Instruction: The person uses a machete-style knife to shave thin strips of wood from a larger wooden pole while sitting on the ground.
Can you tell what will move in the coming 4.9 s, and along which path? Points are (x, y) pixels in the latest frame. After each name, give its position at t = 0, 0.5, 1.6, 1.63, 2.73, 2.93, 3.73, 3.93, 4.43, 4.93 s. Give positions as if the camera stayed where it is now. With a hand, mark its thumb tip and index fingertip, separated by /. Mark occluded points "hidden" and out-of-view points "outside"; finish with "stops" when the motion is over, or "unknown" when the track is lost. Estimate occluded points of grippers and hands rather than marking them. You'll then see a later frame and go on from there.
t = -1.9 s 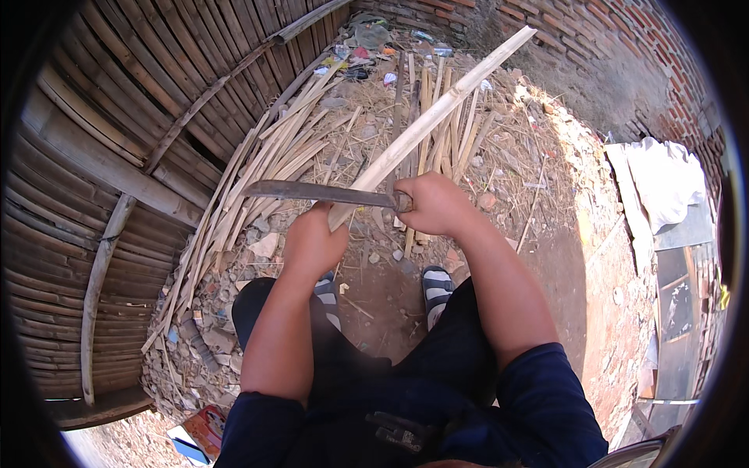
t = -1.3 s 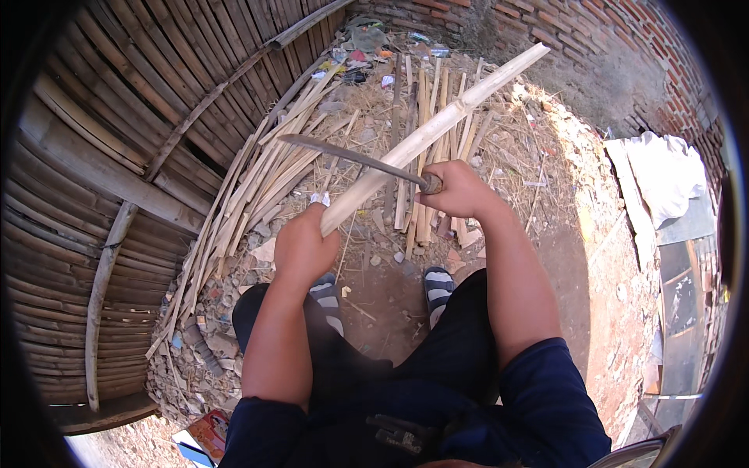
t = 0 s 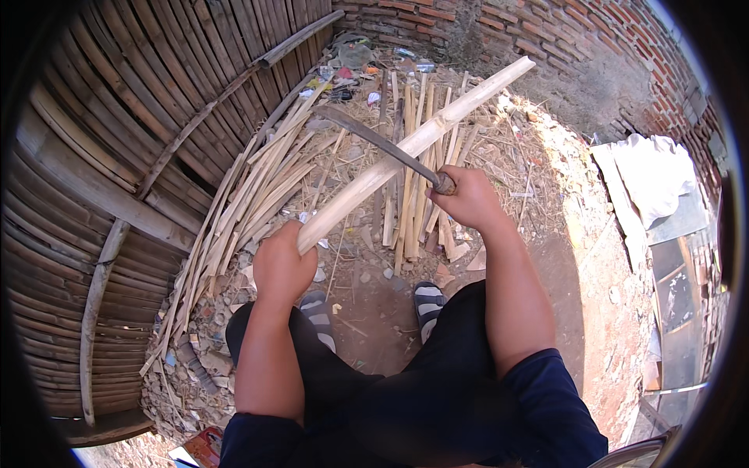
machete with wooden handle: (390, 147) (408, 134) (328, 222) (328, 221) (394, 141) (342, 206) (354, 187) (426, 118) (387, 140) (492, 126)
long pale split bamboo strip: (412, 146) (402, 140) (410, 137) (410, 136) (406, 139) (405, 134) (402, 132) (396, 133) (396, 132) (421, 158)
left hand: (308, 245)/(301, 237) (310, 246)/(301, 230) (310, 247)/(304, 231) (310, 246)/(304, 230) (312, 244)/(303, 228) (312, 244)/(302, 230) (308, 241)/(299, 230) (308, 240)/(299, 229) (310, 241)/(299, 230) (345, 248)/(320, 237)
right hand: (427, 193)/(440, 187) (436, 187)/(446, 180) (403, 233)/(406, 217) (403, 231)/(407, 215) (432, 191)/(444, 184) (410, 221)/(416, 205) (411, 214)/(420, 200) (438, 180)/(450, 173) (423, 191)/(435, 182) (462, 140)/(457, 147)

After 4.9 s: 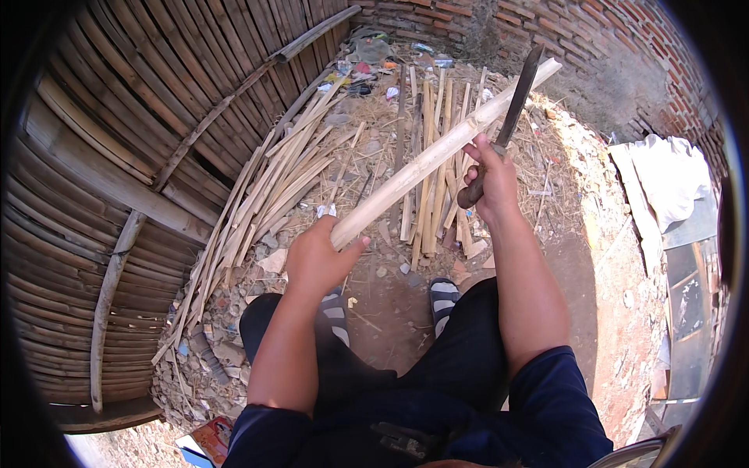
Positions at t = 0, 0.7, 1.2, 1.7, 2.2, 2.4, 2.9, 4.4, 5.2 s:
machete with wooden handle: (510, 122) (530, 128) (570, 120) (350, 213) (326, 214) (309, 279) (319, 251) (396, 144) (322, 254)
long pale split bamboo strip: (440, 152) (458, 158) (475, 143) (377, 145) (339, 200) (333, 203) (330, 199) (358, 203) (353, 210)
left hand: (362, 241)/(337, 230) (360, 244)/(340, 226) (385, 260)/(373, 256) (328, 325)/(311, 309) (302, 373)/(285, 369) stops
right hand: (481, 135)/(476, 142) (491, 137)/(494, 144) (529, 130)/(525, 131) (427, 237)/(430, 215) (396, 245)/(403, 226) (383, 272)/(385, 251) (396, 261)/(396, 236) (444, 199)/(449, 188) (400, 255)/(402, 235)

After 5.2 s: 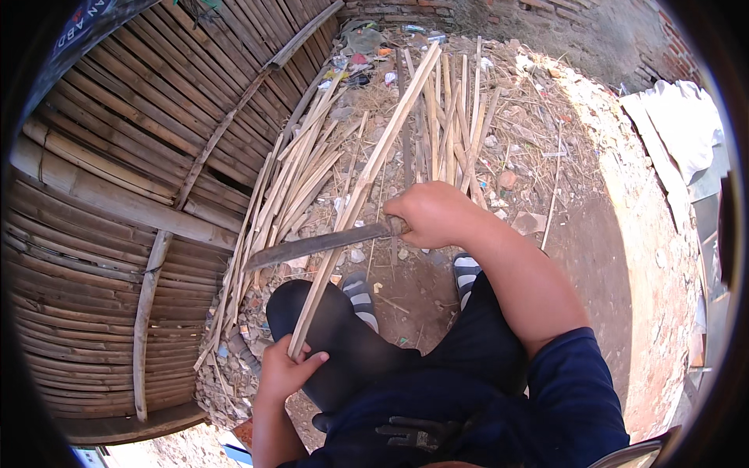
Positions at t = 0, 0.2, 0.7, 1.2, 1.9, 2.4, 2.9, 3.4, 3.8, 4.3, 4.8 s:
machete with wooden handle: (328, 241) (345, 193) (342, 183) (337, 181) (356, 147) (393, 119) (364, 151) (325, 201) (307, 287) (317, 219) (339, 187)
long pale split bamboo strip: (357, 197) (356, 196) (351, 192) (342, 189) (337, 190) (362, 194) (348, 190) (340, 186) (336, 192) (310, 186) (344, 200)
right hand: (402, 233)/(403, 213) (413, 217)/(415, 198) (413, 218)/(408, 203) (405, 215)/(405, 203) (423, 187)/(422, 173) (432, 174)/(437, 158) (423, 195)/(428, 176) (400, 213)/(394, 196) (382, 244)/(376, 232) (397, 218)/(392, 206) (414, 199)/(408, 187)

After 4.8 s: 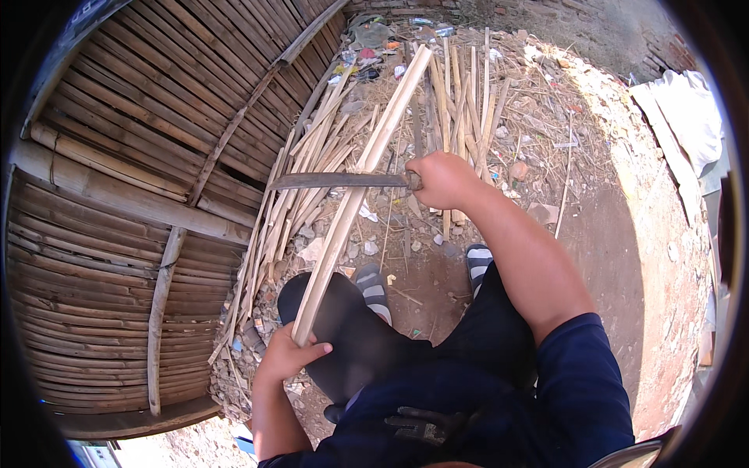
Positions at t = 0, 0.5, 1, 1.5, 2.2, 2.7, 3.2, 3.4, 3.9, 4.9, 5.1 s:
machete with wooden handle: (349, 180) (358, 180) (329, 272) (364, 146) (345, 194) (352, 161) (358, 162) (340, 163) (372, 121) (361, 160) (396, 104)
right hand: (424, 190)/(418, 178) (428, 201)/(422, 190) (404, 220)/(402, 212) (435, 174)/(431, 158) (425, 192)/(422, 171) (426, 182)/(425, 163) (426, 185)/(424, 169) (417, 186)/(411, 170) (429, 166)/(432, 152) (435, 176)/(433, 160) (443, 151)/(449, 133)

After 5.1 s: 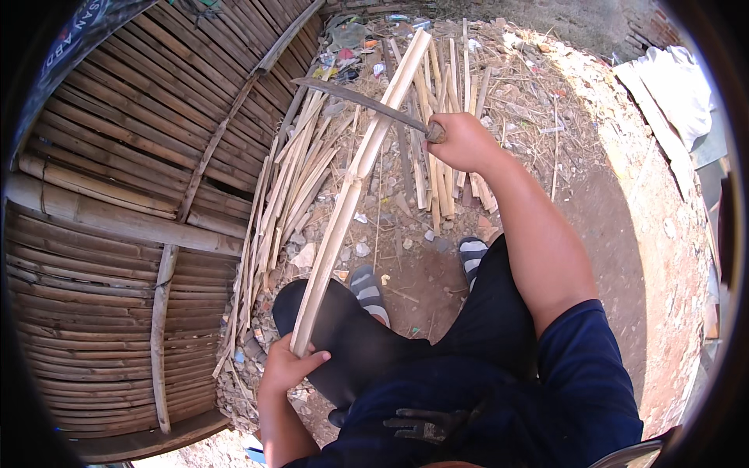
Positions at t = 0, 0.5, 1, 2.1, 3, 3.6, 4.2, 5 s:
machete with wooden handle: (372, 104) (346, 124) (376, 132) (361, 146) (365, 156) (368, 137) (358, 177) (365, 149)
long pale split bamboo strip: (350, 193) (351, 130) (379, 143) (373, 152) (383, 151) (389, 157) stops
left hand: (328, 355)/(310, 352) (351, 313)/(333, 301) (399, 259)/(382, 250) (397, 267)/(376, 252) (401, 261)/(379, 247) (401, 266)/(381, 253) stops
right hand: (423, 147)/(429, 129) (434, 152)/(424, 131) (442, 155)/(444, 143) (430, 167)/(425, 150) (433, 170)/(430, 156) (434, 167)/(433, 150) (434, 177)/(432, 162) (432, 159)/(432, 143)

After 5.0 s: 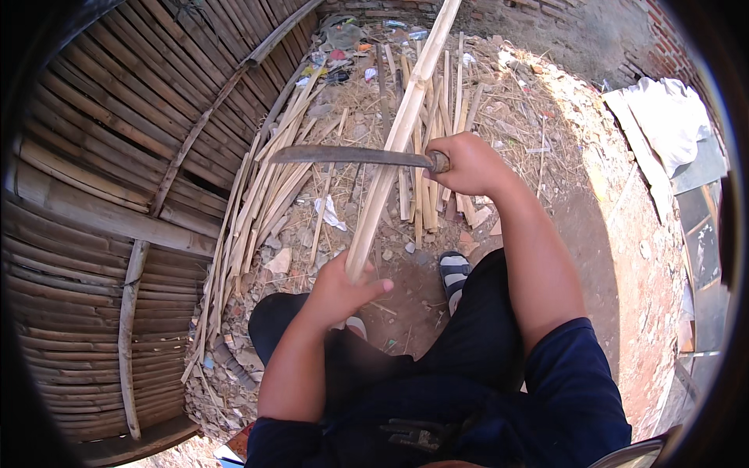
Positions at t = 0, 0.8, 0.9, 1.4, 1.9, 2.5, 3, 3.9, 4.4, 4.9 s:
machete with wooden handle: (360, 156) (405, 88) (395, 103) (404, 96) (358, 155) (356, 175) (342, 221) (400, 106) (358, 172) (348, 200)
right hand: (431, 173)/(431, 156) (446, 145)/(455, 135) (443, 153)/(452, 142) (447, 148)/(454, 138) (432, 176)/(438, 163) (428, 190)/(430, 173) (417, 214)/(418, 196) (442, 161)/(450, 145) (424, 190)/(429, 173) (422, 208)/(418, 184)

